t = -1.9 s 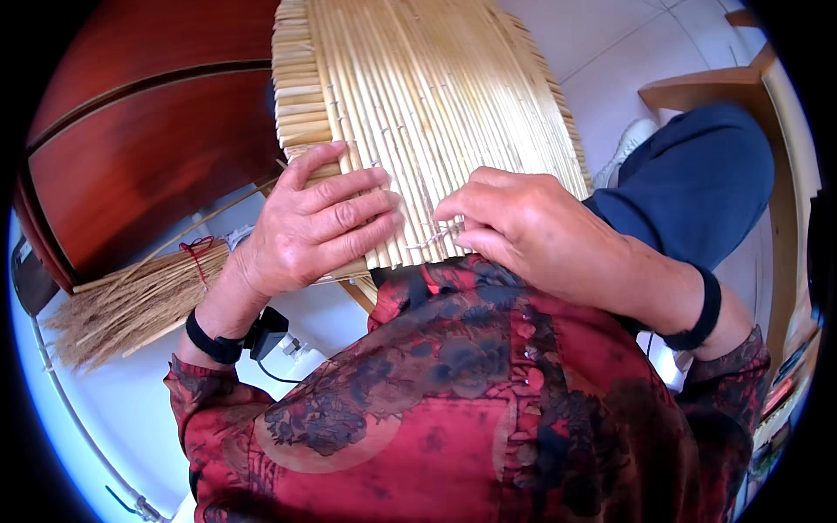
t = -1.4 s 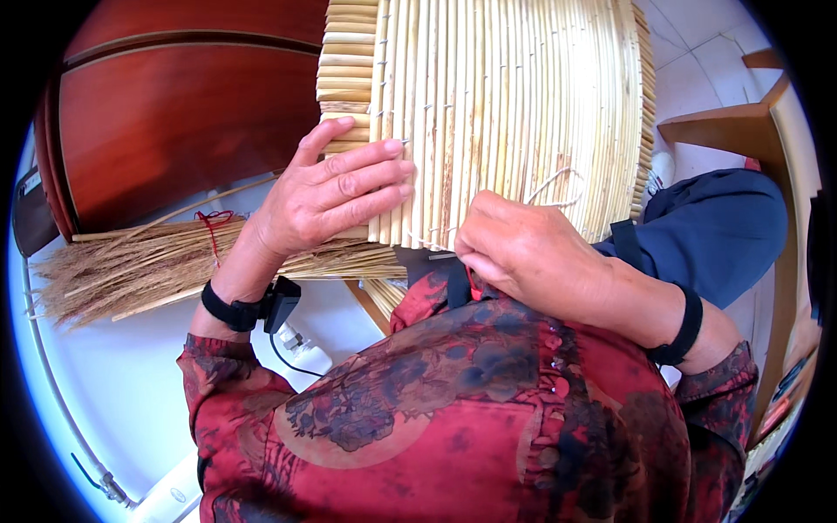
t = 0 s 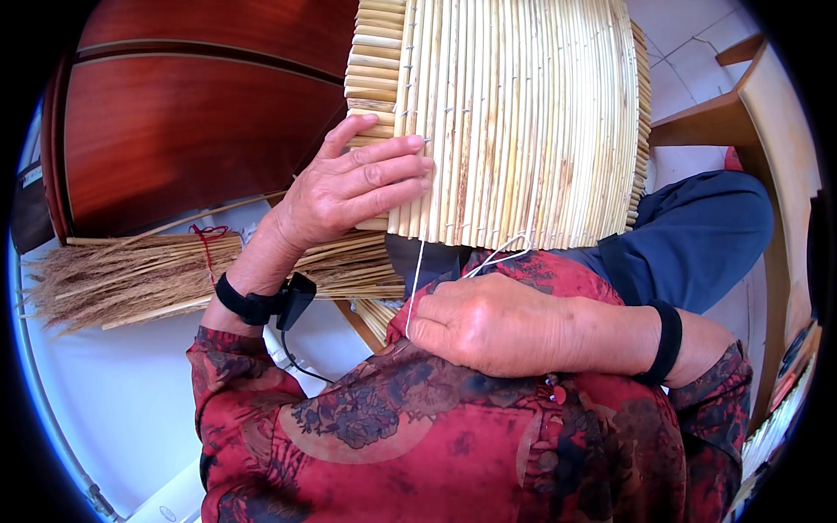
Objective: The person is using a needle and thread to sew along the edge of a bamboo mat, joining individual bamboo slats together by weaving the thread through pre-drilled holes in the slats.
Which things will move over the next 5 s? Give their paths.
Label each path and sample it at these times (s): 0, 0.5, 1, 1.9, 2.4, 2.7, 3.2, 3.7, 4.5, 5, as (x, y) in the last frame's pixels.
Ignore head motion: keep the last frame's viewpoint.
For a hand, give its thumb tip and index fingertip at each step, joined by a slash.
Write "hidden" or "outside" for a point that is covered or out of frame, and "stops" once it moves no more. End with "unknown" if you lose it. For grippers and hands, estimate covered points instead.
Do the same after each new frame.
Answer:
pale yellow bamboo slat mat: (502, 107) (500, 102) (503, 105) (505, 105) (502, 105) (514, 90) (518, 78) (510, 89) (506, 90) (501, 90)
needle with white thread: (416, 301) (521, 248) (480, 222) (444, 228) (458, 250) (494, 231) (476, 224) (454, 225) (439, 229) (434, 230)
left hand: (391, 191)/(418, 180) (388, 190)/(420, 177) (386, 197)/(436, 194) (387, 189)/(423, 174) (385, 185)/(417, 175) (380, 181)/(412, 167) (365, 176)/(405, 161) (362, 172)/(402, 157) (368, 174)/(402, 158) (370, 176)/(402, 159)
right hand: (440, 343)/(437, 334) (576, 225)/(564, 206) (529, 227)/(536, 223) (469, 251)/(468, 243) (505, 259)/(504, 252) (517, 237)/(522, 229) (511, 222)/(526, 220) (470, 216)/(472, 210) (468, 231)/(458, 225) (466, 236)/(458, 228)

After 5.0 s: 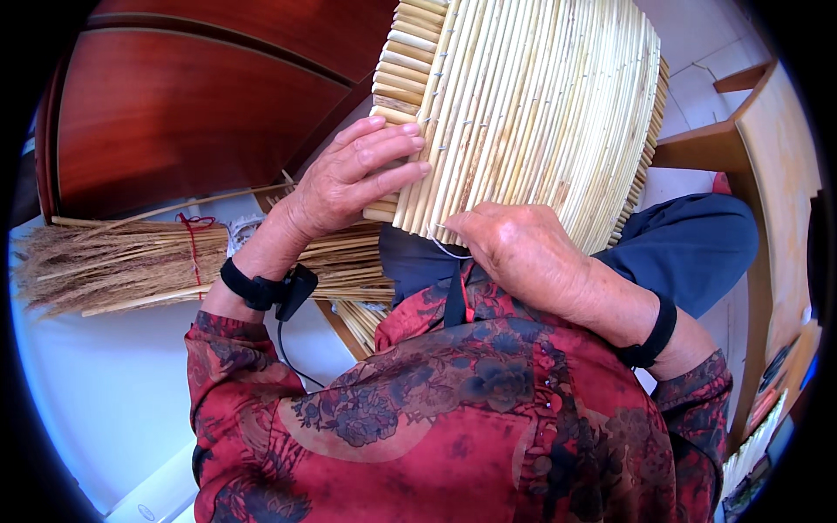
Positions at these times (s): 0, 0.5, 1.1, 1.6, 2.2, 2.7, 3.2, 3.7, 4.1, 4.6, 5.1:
pale yellow bamboo slat mat: (523, 112) (523, 111) (524, 108) (534, 103) (556, 97) (531, 112) (515, 112) (512, 121) (507, 126) (509, 126) (485, 101)
needle with white thread: (445, 237) (445, 237) (448, 236) (465, 237) (532, 219) (509, 225) (497, 221) (518, 231) (517, 238) (513, 235) (504, 231)
left hand: (385, 178)/(422, 165) (380, 184)/(427, 165) (388, 194)/(431, 166) (414, 194)/(454, 161) (473, 173)/(520, 145) (441, 197)/(485, 175) (431, 202)/(467, 175) (458, 235)/(492, 182) (453, 248)/(491, 196) (451, 242)/(490, 189) (443, 234)/(481, 184)
right hand: (476, 244)/(467, 237) (477, 245)/(472, 239) (478, 243)/(473, 239) (497, 254)/(494, 246) (551, 222)/(542, 213) (548, 240)/(535, 228) (547, 237)/(526, 222) (556, 239)/(535, 225) (549, 237)/(530, 223) (541, 237)/(521, 223) (525, 234)/(508, 222)

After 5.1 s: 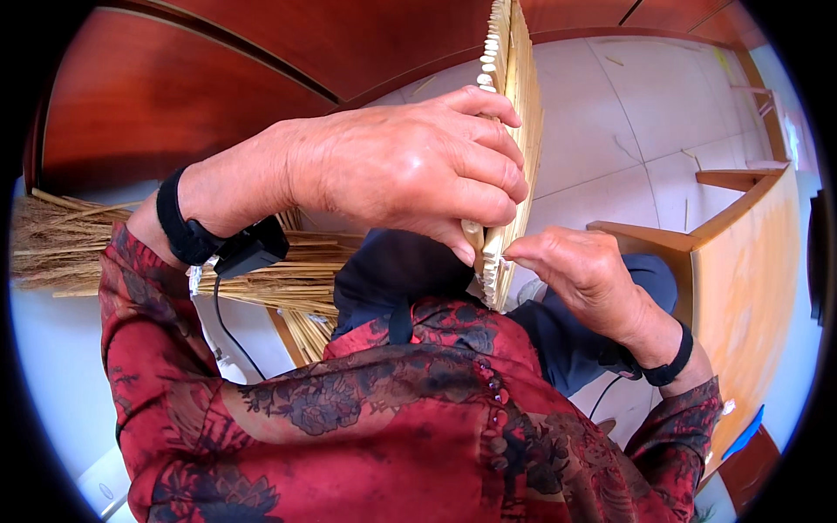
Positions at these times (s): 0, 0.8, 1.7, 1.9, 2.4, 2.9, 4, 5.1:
pale yellow bamboo slat mat: (515, 137) (519, 139) (515, 153) (511, 152) (515, 176) (527, 191) (584, 187) (639, 191)
needle with white thread: (505, 261) (505, 256) (491, 275) (513, 258) (561, 256) (580, 281) (620, 208) (666, 158)
left hand: (457, 261)/(500, 215) (444, 256)/(491, 215) (434, 279)/(472, 236) (425, 266)/(470, 231) (426, 244)/(472, 252) (432, 228)/(492, 241) (575, 231)/(595, 159) (641, 117)/(635, 95)
right hand: (524, 266)/(511, 254) (535, 255)/(533, 245) (534, 276)/(535, 269) (560, 252)/(557, 246) (627, 240)/(623, 233) (611, 268)/(606, 258) (613, 229)/(592, 221) (669, 177)/(652, 172)

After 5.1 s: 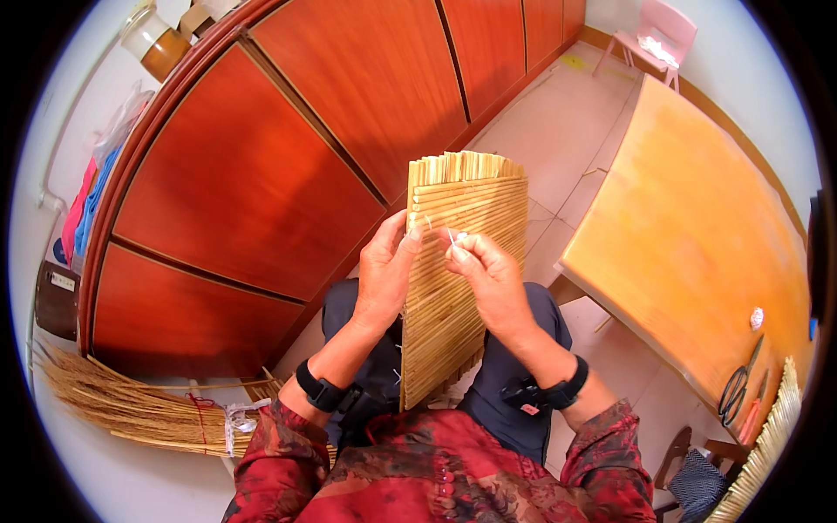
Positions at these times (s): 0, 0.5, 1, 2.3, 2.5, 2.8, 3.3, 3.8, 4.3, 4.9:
pale yellow bamboo slat mat: (458, 272) (462, 261) (468, 258) (463, 252) (461, 249) (462, 247) (462, 247) (461, 245) (475, 245) (475, 271)
needle with white thread: (450, 238) (564, 220) (566, 281) (433, 228) (434, 228) (435, 227) (438, 228) (449, 232) (481, 265) (550, 323)
left hand: (415, 227)/(418, 209) (415, 217)/(411, 206) (427, 206)/(420, 203) (419, 234)/(416, 224) (421, 236)/(417, 223) (420, 237)/(420, 224) (425, 237)/(419, 223) (434, 244)/(423, 230) (467, 281)/(450, 259) (499, 325)/(483, 277)
right hand: (458, 249)/(449, 255) (691, 199)/(677, 187) (716, 243)/(707, 227) (453, 250)/(442, 231) (457, 250)/(442, 230) (460, 248)/(443, 229) (467, 247)/(447, 236) (471, 248)/(461, 237) (498, 280)/(486, 265) (566, 317)/(553, 304)

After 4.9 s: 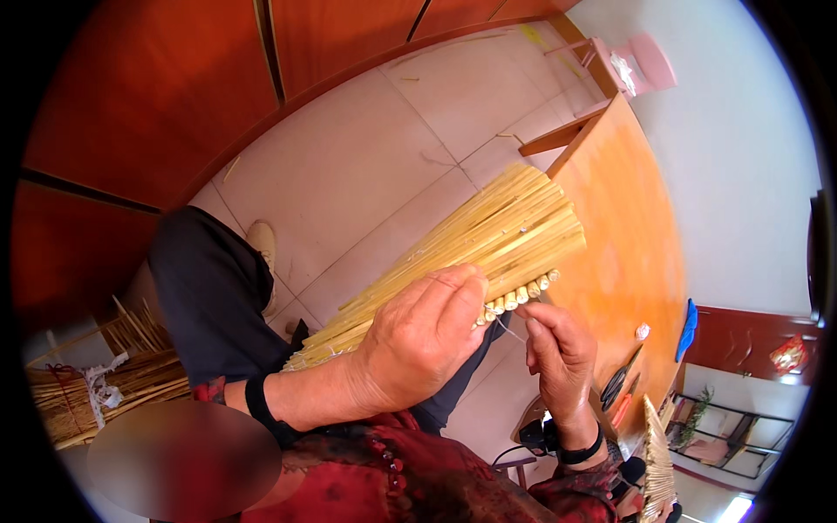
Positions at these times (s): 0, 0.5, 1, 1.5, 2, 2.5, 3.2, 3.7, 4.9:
pale yellow bamboo slat mat: (460, 261) (457, 244) (461, 242) (460, 241) (459, 237) (460, 238) (461, 235) (469, 235) (376, 193)
needle with white thread: (510, 327) (513, 314) (505, 311) (501, 308) (500, 305) (503, 298) (496, 304) (500, 311) (457, 238)
left hand: (469, 325)/(482, 279) (459, 314)/(475, 268) (451, 310)/(473, 264) (450, 305)/(470, 260) (447, 300)/(469, 255) (450, 298)/(472, 253) (458, 296)/(484, 242) (469, 292)/(495, 243) (390, 235)/(441, 199)
right hand: (528, 325)/(517, 310) (521, 312)/(516, 297) (515, 309)/(508, 294) (514, 302)/(505, 290) (513, 294)/(502, 285) (515, 283)/(504, 287) (520, 278)/(515, 277) (531, 262)/(511, 248) (599, 258)/(558, 221)

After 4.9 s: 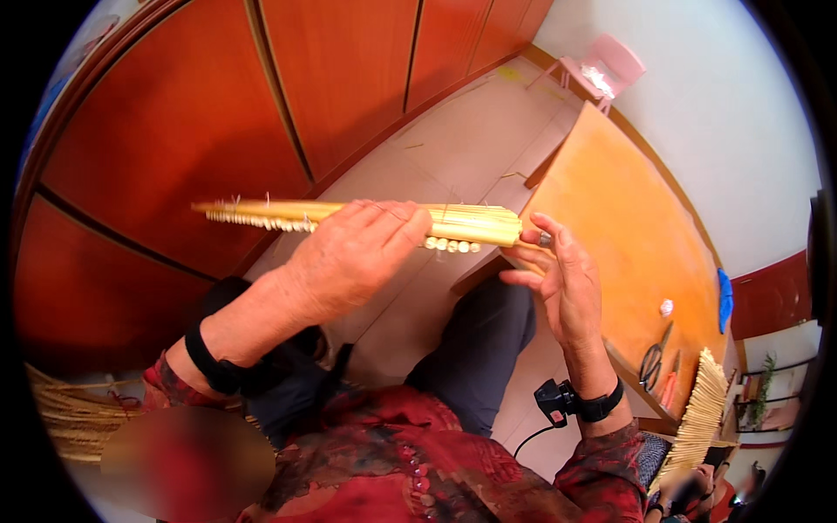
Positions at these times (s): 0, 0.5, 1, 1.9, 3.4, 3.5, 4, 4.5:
pale yellow bamboo slat mat: (386, 222) (340, 327) (329, 331) (322, 326) (303, 330) (303, 328) (312, 328) (304, 334)
needle with white thread: (441, 238) (366, 375) (348, 389) (333, 384) (344, 376) (345, 374) (428, 325) (472, 325)
left hand: (398, 245)/(422, 214) (327, 377)/(341, 363) (308, 385)/(318, 375) (312, 394)/(326, 378) (328, 395)/(339, 369) (327, 395)/(338, 369) (316, 380)/(325, 355) (307, 394)/(322, 370)
right hand: (562, 231)/(529, 218) (431, 392)/(424, 389) (364, 396)/(367, 391) (338, 394)/(338, 388) (349, 380)/(347, 376) (347, 379)/(348, 375) (504, 292)/(494, 293) (622, 232)/(612, 232)

